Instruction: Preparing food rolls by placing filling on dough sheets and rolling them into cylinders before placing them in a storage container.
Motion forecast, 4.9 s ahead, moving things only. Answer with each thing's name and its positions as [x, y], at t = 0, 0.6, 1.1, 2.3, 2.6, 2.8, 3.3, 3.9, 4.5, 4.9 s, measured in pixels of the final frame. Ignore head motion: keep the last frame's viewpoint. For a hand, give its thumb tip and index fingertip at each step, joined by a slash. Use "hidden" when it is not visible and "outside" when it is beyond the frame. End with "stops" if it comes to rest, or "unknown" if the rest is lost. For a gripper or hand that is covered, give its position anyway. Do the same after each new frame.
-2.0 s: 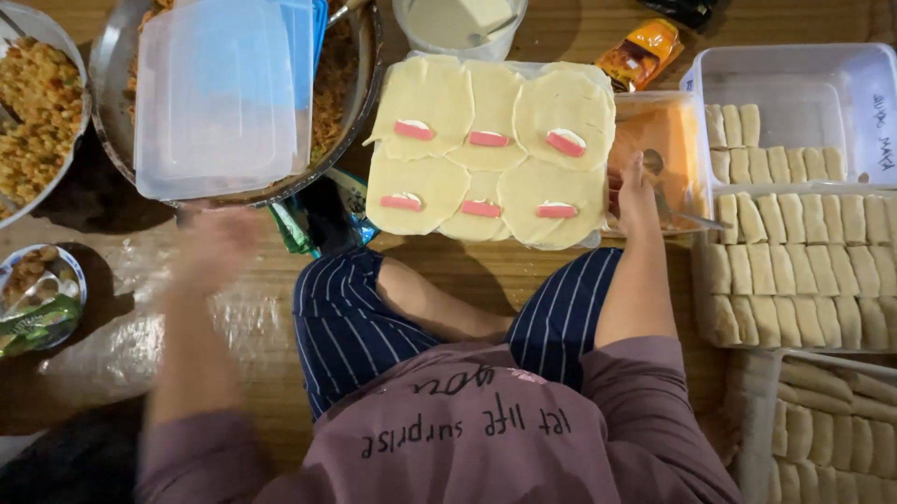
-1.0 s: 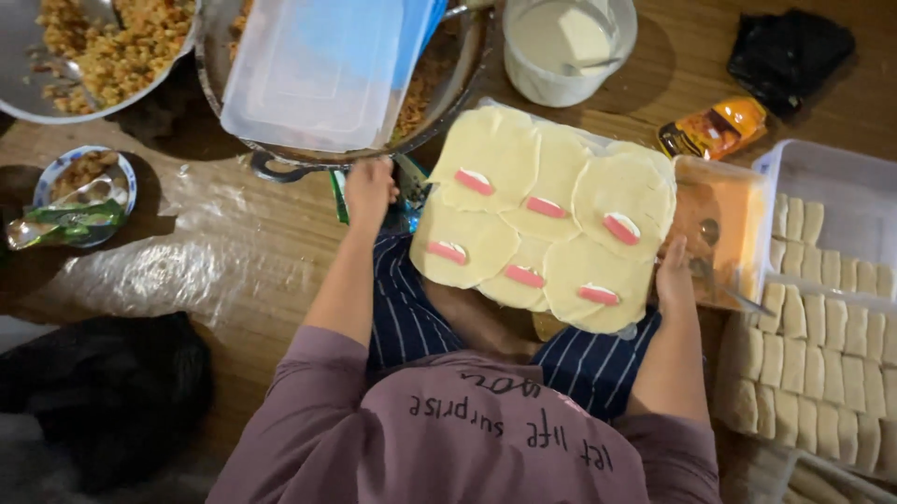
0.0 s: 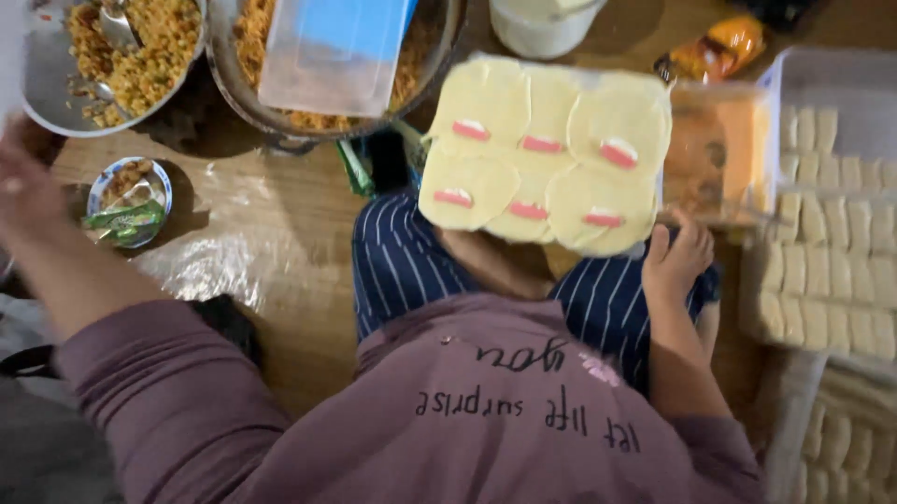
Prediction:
clear plastic lid: [8, 56] outside outside outside outside outside [403, 136] [355, 72] [310, 56] [311, 36]
round yellow dough sheet: hidden hidden hidden hidden hidden outside [394, 126] [704, 98] [519, 172] [530, 181]
pink sausage strip with egg slice: [618, 153] [618, 153] [618, 153] [618, 153] [618, 153] [618, 153] [618, 153] [618, 153] [618, 153] [595, 147]
left hand: [20, 169]/[19, 161] [5, 278]/[9, 269] [16, 288]/[23, 280] outside outside [78, 270]/[67, 262] [379, 258]/[370, 209] [333, 177]/[320, 144] [310, 132]/[317, 147] [440, 121]/[438, 113]
right hand: [658, 222]/[671, 213] [618, 217]/[631, 207] [622, 216]/[631, 208] [641, 227]/[645, 228] [640, 222]/[644, 222] [640, 221]/[644, 222] [525, 225]/[533, 199] [742, 36]/[724, 44] [528, 169]/[537, 153] [588, 161]/[601, 139]

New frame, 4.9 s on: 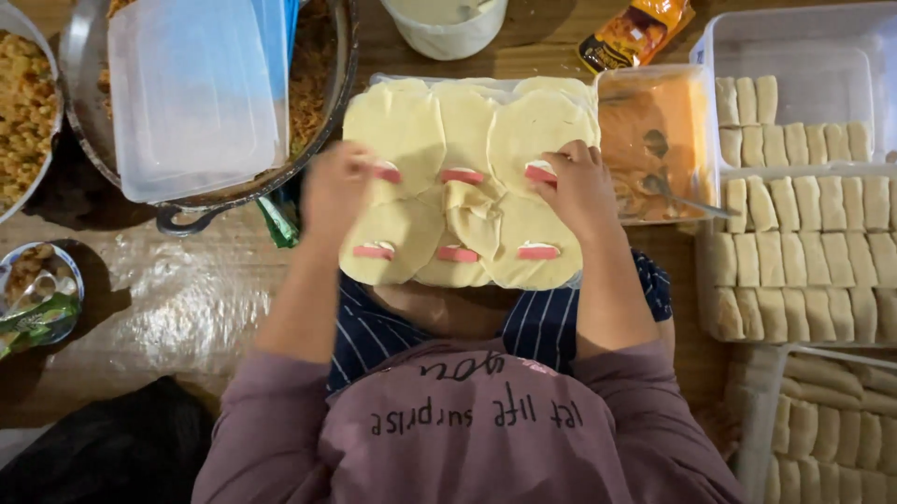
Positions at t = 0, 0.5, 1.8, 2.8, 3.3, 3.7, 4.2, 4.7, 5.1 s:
round yellow dough sheet: [541, 132] [541, 132] [553, 134] [324, 126] [225, 123] stops
round yellow dough sheet: [475, 221] [475, 221] [475, 221] [475, 221] [462, 210] [477, 189] [486, 215] [486, 233] [476, 207]
pink sausage strip with egg slice: [540, 172] [543, 175] [537, 222] stops
left hand: [366, 167]/[363, 158] [489, 151]/[479, 159] [536, 163]/[529, 160] unknown
right hand: [534, 189]/[545, 163] [539, 188]/[538, 167] [578, 166]/[600, 151] [585, 142]/[594, 134] [474, 206]/[478, 194] [506, 161]/[500, 158] [495, 179]/[490, 178] [476, 206]/[472, 206] [527, 177]/[520, 179]

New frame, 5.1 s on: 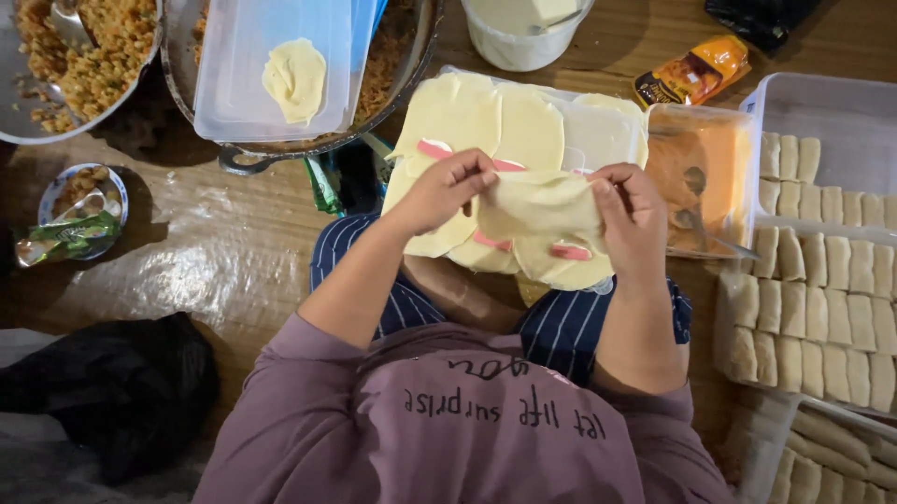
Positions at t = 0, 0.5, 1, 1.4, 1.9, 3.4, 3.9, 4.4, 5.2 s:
round yellow dough sheet: [540, 207] [512, 188] [477, 193] [503, 254] [550, 277] [600, 177] [608, 187] stops
pink sausage strip with egg slice: [588, 237] [588, 237] [588, 237] [588, 237] [588, 237] [588, 237] [593, 236] [594, 240] [607, 212]
left hand: [492, 178]/[495, 182] [487, 122]/[503, 136] [433, 148]/[449, 145] [466, 261]/[454, 217] [573, 282]/[565, 281] [553, 222]/[553, 208] [468, 180]/[471, 176] [376, 167]/[370, 160] [399, 179]/[398, 178]
right hand: [600, 187]/[590, 189] [542, 231]/[551, 209] [514, 209]/[501, 199] [516, 257]/[516, 252] [609, 308]/[610, 289] [620, 236]/[621, 229] [592, 251]/[599, 239] [603, 249]/[609, 241] [607, 224]/[610, 213]

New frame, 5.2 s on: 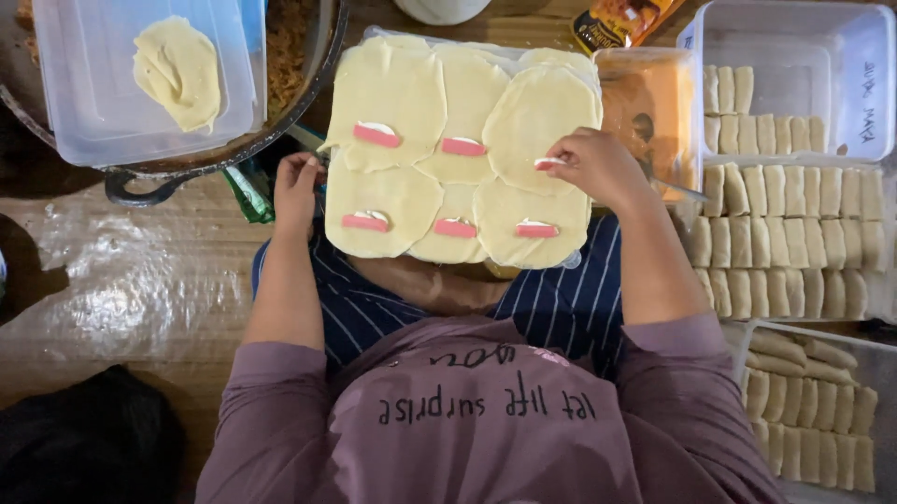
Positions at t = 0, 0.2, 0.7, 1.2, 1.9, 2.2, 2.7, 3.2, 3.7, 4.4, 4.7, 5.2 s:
metal spoon: [678, 189] [678, 189] [680, 179] [669, 170] [634, 146] [620, 150] [593, 164] [643, 142] [623, 143] [578, 109] [494, 128] [640, 160]
left hand: [313, 159]/[310, 158] [322, 163]/[318, 162] [340, 164]/[333, 163] [326, 168]/[319, 169] [341, 169]/[332, 171] [342, 168]/[332, 170] [327, 163]/[318, 167] [319, 165]/[317, 167] [330, 161]/[324, 165] [304, 164]/[306, 165] [296, 159]/[304, 163] [317, 163]/[316, 167]
right hand: [551, 177]/[553, 162] [558, 163]/[558, 142] [703, 182]/[704, 185] [693, 189]/[693, 188] [639, 156]/[633, 164] [631, 163]/[628, 168] [634, 201]/[631, 184] [649, 157]/[656, 157] [636, 163]/[632, 162] [605, 152]/[598, 142] [538, 169]/[528, 154] [654, 177]/[651, 181]

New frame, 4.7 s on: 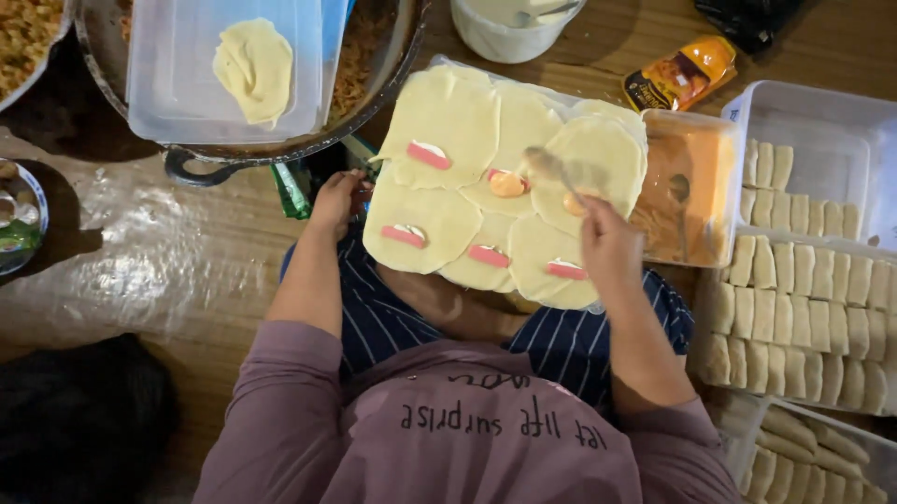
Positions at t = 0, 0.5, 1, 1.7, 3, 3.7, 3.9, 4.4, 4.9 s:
metal spoon: [558, 174] [674, 224] [661, 199] [631, 291] [678, 208] [694, 189] [659, 202] [562, 240] [683, 216]
left hand: [356, 169]/[362, 173] [375, 176]/[371, 179] [380, 172]/[377, 176] [356, 180]/[358, 185] [364, 185]/[367, 186] [372, 178]/[374, 181] [365, 174]/[361, 176] [351, 168]/[356, 173] [367, 182]/[369, 185]
right hand: [590, 217]/[583, 202] [687, 242]/[683, 246] [670, 224]/[668, 219] [664, 329]/[656, 317] [690, 229]/[678, 228] [696, 222]/[696, 216] [675, 244]/[670, 233] [599, 278]/[591, 266] [696, 236]/[690, 243]

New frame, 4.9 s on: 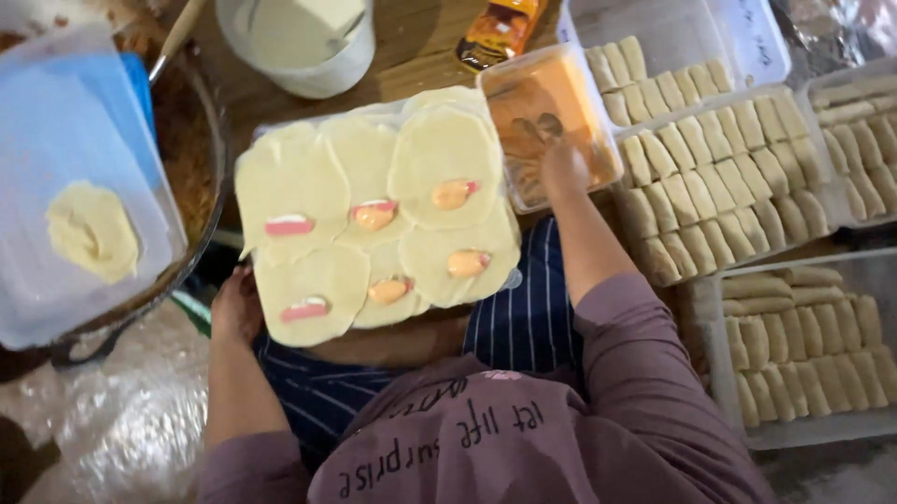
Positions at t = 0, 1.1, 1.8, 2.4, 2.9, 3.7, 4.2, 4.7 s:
metal spoon: [533, 134] [460, 128] [364, 121] [538, 134] [516, 134] [265, 307] [522, 122] [511, 165]
left hand: [241, 271]/[247, 270] [242, 262]/[249, 264] [220, 276]/[230, 275] [243, 275]/[251, 272] [242, 273]/[252, 270] [253, 252]/[255, 250] [233, 278]/[228, 267] [348, 240]/[343, 234]
right hand: [551, 146]/[554, 152] [500, 154]/[492, 142] [445, 151]/[427, 136] [550, 158]/[547, 161] [541, 154]/[538, 147] [346, 293]/[330, 284] [561, 132]/[553, 129] [529, 164]/[545, 154]

